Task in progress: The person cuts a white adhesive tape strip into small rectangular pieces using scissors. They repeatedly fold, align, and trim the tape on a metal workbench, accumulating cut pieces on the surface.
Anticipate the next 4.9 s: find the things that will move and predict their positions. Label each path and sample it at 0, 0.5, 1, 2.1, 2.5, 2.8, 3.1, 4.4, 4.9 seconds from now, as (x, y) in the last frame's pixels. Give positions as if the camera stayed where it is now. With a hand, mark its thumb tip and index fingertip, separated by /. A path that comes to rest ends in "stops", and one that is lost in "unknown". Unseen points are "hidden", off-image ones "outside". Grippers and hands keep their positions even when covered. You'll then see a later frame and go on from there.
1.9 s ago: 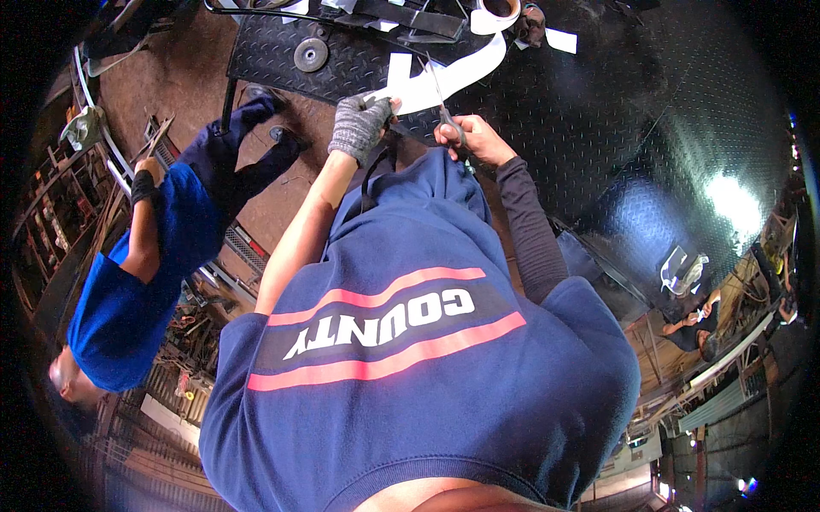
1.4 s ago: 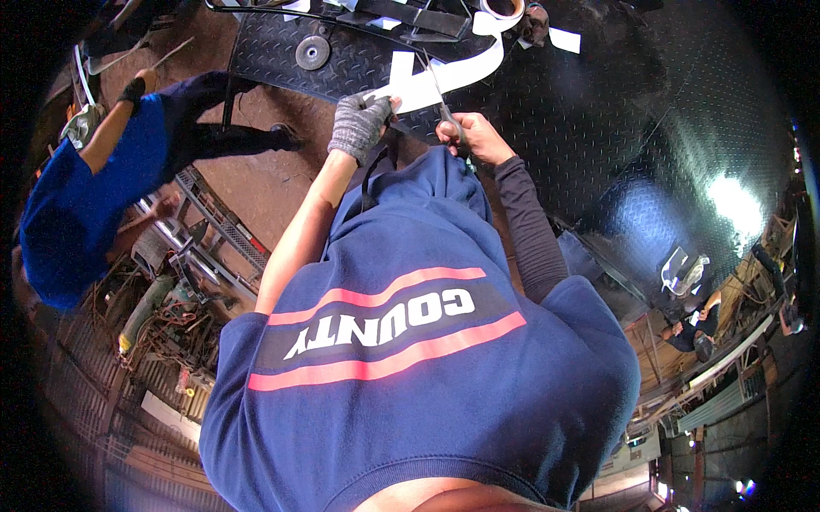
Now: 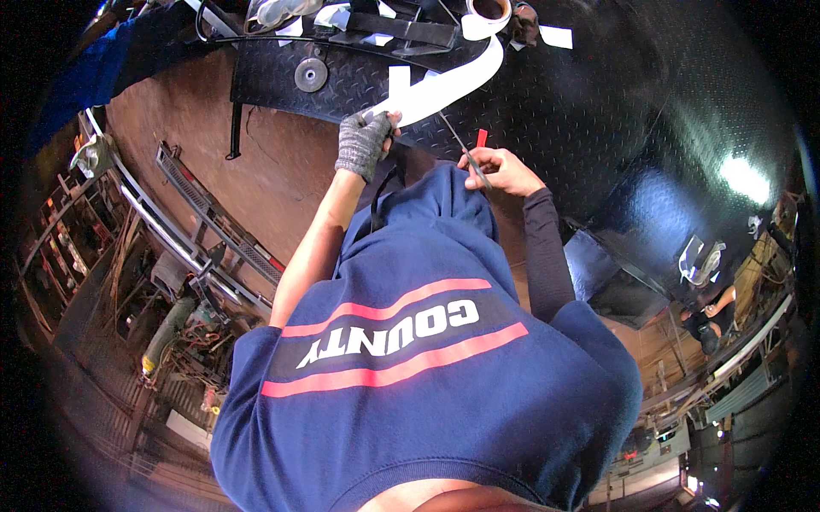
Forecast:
metal scissors: (465, 151) (471, 110) (471, 104) (485, 116) (482, 144) (484, 150) (483, 146) (465, 121) (467, 121)
white tape strip with its roll: (454, 83) (458, 83) (460, 82) (467, 73) (466, 77) (468, 74) (468, 70) (479, 68) (481, 67)
left hand: (397, 114)/(395, 124) (400, 117)/(401, 124) (400, 118)/(399, 121) (427, 95)/(421, 94) (426, 95)/(418, 96) (428, 94)/(417, 96) (426, 94)/(419, 97) (440, 102)/(427, 105) (444, 105)/(432, 105)
right hand: (468, 186)/(466, 170) (441, 121)/(458, 118) (439, 113)/(454, 112) (464, 139)/(465, 145) (481, 172)/(485, 188) (489, 178)/(499, 198) (491, 172)/(504, 193) (460, 144)/(478, 160) (459, 141)/(481, 158)

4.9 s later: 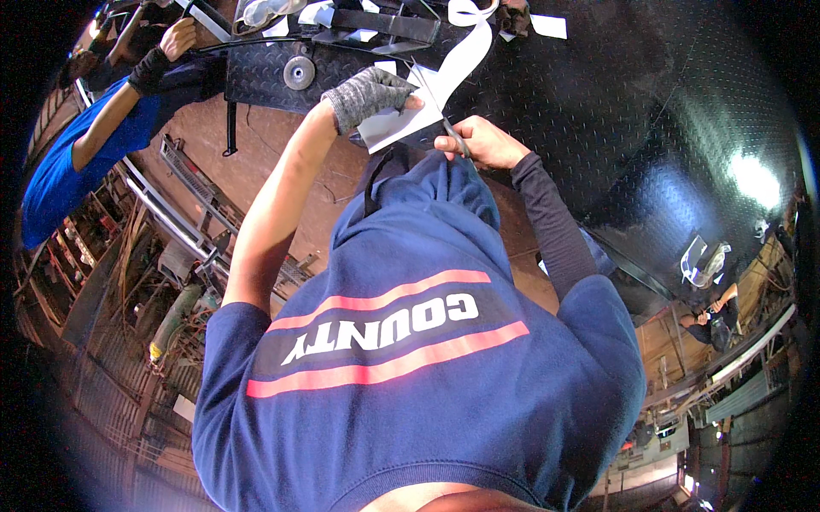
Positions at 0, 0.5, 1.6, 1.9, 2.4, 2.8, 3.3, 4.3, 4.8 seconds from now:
metal scissors: (445, 122) (446, 122) (441, 117) (438, 115) (437, 118) (437, 118) (469, 102) (492, 169) (506, 178)
white tape strip with its roll: (459, 64) (461, 62) (455, 55) (447, 52) (453, 55) (454, 55) (453, 64) stops
cut white tape piece: hidden hidden hidden hidden hidden hidden (387, 122) (407, 185) (441, 150)
left hand: (420, 106)/(410, 105) (421, 110)/(416, 105) (419, 107)/(405, 113) (419, 109)/(400, 116) (420, 117)/(406, 121) (416, 117)/(401, 124) (399, 100)/(396, 100) (403, 181)/(419, 175) (426, 146)/(430, 140)
right hand: (435, 143)/(460, 158) (438, 144)/(458, 159) (433, 145)/(442, 147) (434, 145)/(443, 147) (431, 145)/(442, 147) (434, 147)/(443, 145) (436, 145)/(438, 127) (430, 173)/(437, 163) (460, 165)/(464, 156)

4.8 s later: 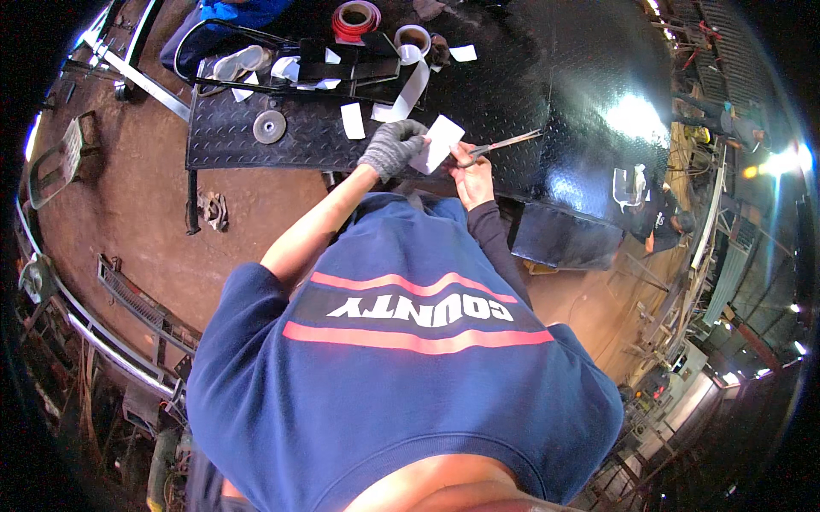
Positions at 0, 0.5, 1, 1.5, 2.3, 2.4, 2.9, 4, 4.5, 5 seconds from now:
metal scissors: (492, 146) (464, 168) (451, 151) (432, 143) (460, 170) (462, 170) (473, 138) (456, 57) (504, 86) (467, 108)
white tape strip with its roll: (413, 87) (413, 87) (413, 87) (413, 87) (407, 96) (406, 98) (392, 80) (430, 99) (417, 98) (445, 89)
cut white tape piece: (437, 143) (426, 176) (428, 160) (414, 157) (436, 177) (437, 178) (442, 141) (422, 72) (468, 88) (439, 131)
left hand: (427, 141)/(425, 139) (416, 171)/(413, 170) (399, 136)/(399, 139) (374, 129)/(365, 125) (418, 70)/(432, 65) (420, 67)/(428, 62) (390, 87)/(404, 95) (416, 143)/(413, 141) (397, 147)/(402, 142) (423, 123)/(424, 117)
right hand: (456, 148)/(454, 144) (442, 177)/(442, 174) (445, 163)/(443, 160) (431, 156)/(429, 155) (452, 177)/(451, 177) (453, 178)/(452, 178) (460, 143)/(457, 142) (442, 71)/(438, 68) (488, 98)/(483, 95) (459, 127)/(455, 124)

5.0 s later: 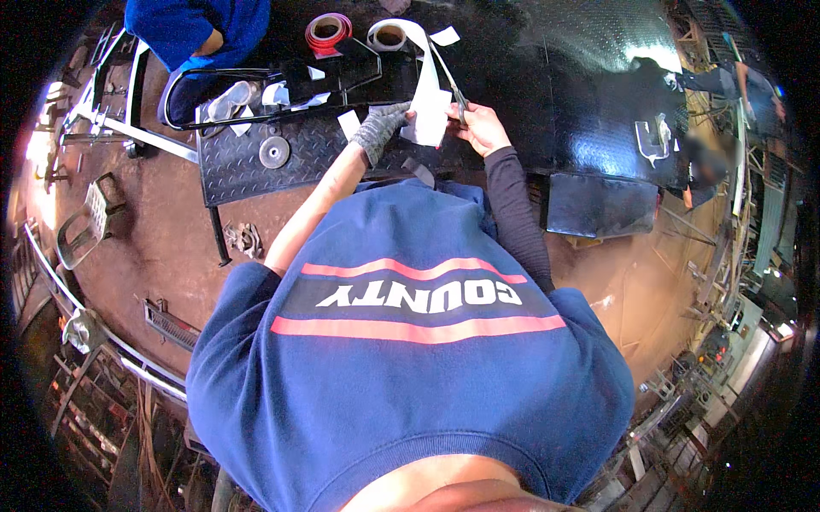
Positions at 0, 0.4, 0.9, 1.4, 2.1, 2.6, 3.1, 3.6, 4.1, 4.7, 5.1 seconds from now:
metal scissors: (455, 87) (463, 89) (466, 109) (462, 103) (451, 97) (488, 80) (454, 97) (454, 91) (460, 99) (456, 102) (453, 103)
white tape strip with its roll: (427, 74) (433, 72) (442, 88) (433, 84) (376, 75) (399, 78) (425, 76) (426, 73) (432, 79) (431, 84) (433, 86)
cut white tape piece: (433, 118) (449, 116) (448, 130) (442, 126) (440, 114) (444, 102) stops
cut white tape piece: hidden hidden hidden hidden hidden (462, 97) (430, 124) (430, 116) (435, 123) (434, 127) (432, 130)
left hand: (414, 114)/(416, 107) (424, 115)/(431, 109) (426, 126)/(439, 124) (409, 126)/(412, 121) (346, 128)/(347, 122) (376, 117)/(375, 112) (412, 118)/(416, 118) (412, 113)/(419, 115) (418, 119)/(428, 118) stops
right hand: (451, 108)/(448, 107) (456, 108)/(455, 107) (462, 125)/(459, 122) (458, 124)/(455, 121) (440, 109)/(448, 111) (477, 90)/(477, 90) (440, 118)/(445, 120) (441, 110)/(450, 114) (446, 118)/(455, 122) (441, 123)/(452, 124) (439, 124)/(452, 124)

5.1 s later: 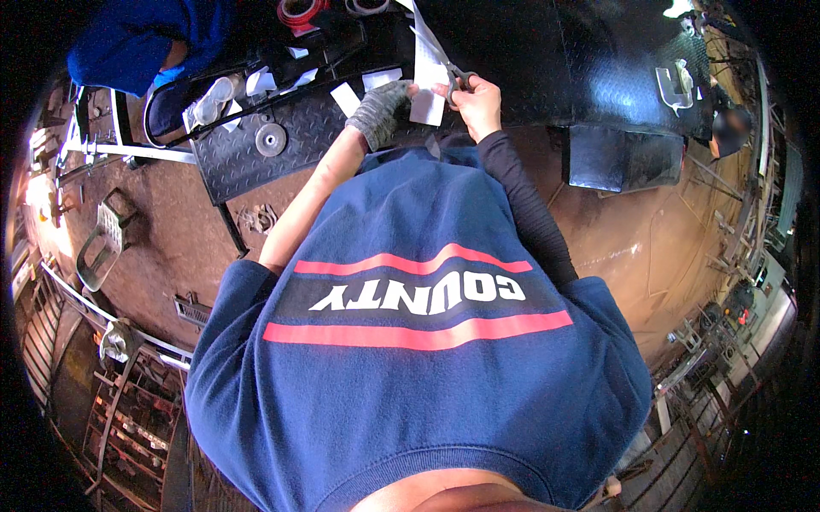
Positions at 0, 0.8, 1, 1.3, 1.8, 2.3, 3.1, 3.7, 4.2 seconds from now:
metal scissors: (448, 64) (447, 69) (446, 65) (447, 55) (444, 63) (420, 76) (461, 123) (440, 131) (451, 122)
white tape strip with its roll: (425, 46) (416, 61) (418, 59) (418, 60) (415, 62) (405, 61) (399, 57) (401, 59) (396, 64)
left hand: (414, 88)/(421, 88) (411, 99)/(413, 93) (409, 94)/(412, 92) (406, 87)/(408, 84) (406, 92)/(406, 88) (397, 104)/(396, 101) (398, 89)/(398, 93) (394, 92)/(392, 97) (389, 94)/(389, 105)
right hand: (436, 89)/(451, 88) (435, 89)/(437, 84) (435, 86)/(438, 78) (436, 78)/(439, 70) (433, 83)/(435, 75) (422, 100)/(416, 93) (463, 142)/(478, 141) (458, 145)/(469, 134) (461, 137)/(477, 148)

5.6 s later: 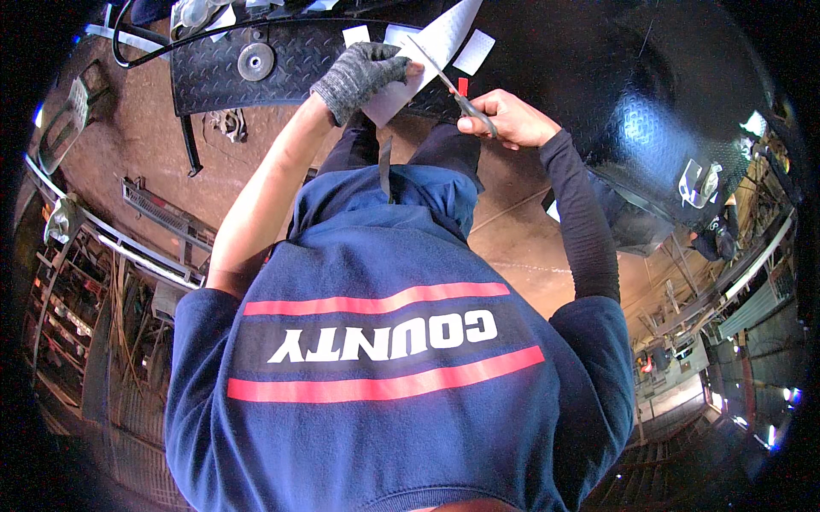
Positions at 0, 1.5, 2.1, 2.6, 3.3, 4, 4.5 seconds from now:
metal scissors: (456, 95) (456, 87) (460, 88) (462, 88) (463, 84) (486, 70) (496, 98)
white tape strip with its roll: (442, 38) (450, 43) (457, 45) (464, 48) (464, 45) (457, 25) (457, 25)
cut white tape piece: hidden hidden hidden hidden hidden (419, 99) (437, 109)
left hand: (419, 71)/(408, 76) (431, 71)/(419, 74) (438, 76)/(429, 81) (440, 74)/(428, 82) (447, 76)/(426, 83) (437, 81)/(424, 92) (446, 91)/(443, 96)
right hand: (460, 126)/(482, 133) (459, 119)/(473, 127) (462, 121)/(478, 124) (461, 118)/(476, 124) (458, 113)/(477, 117) (460, 111)/(465, 102) (458, 104)/(471, 104)

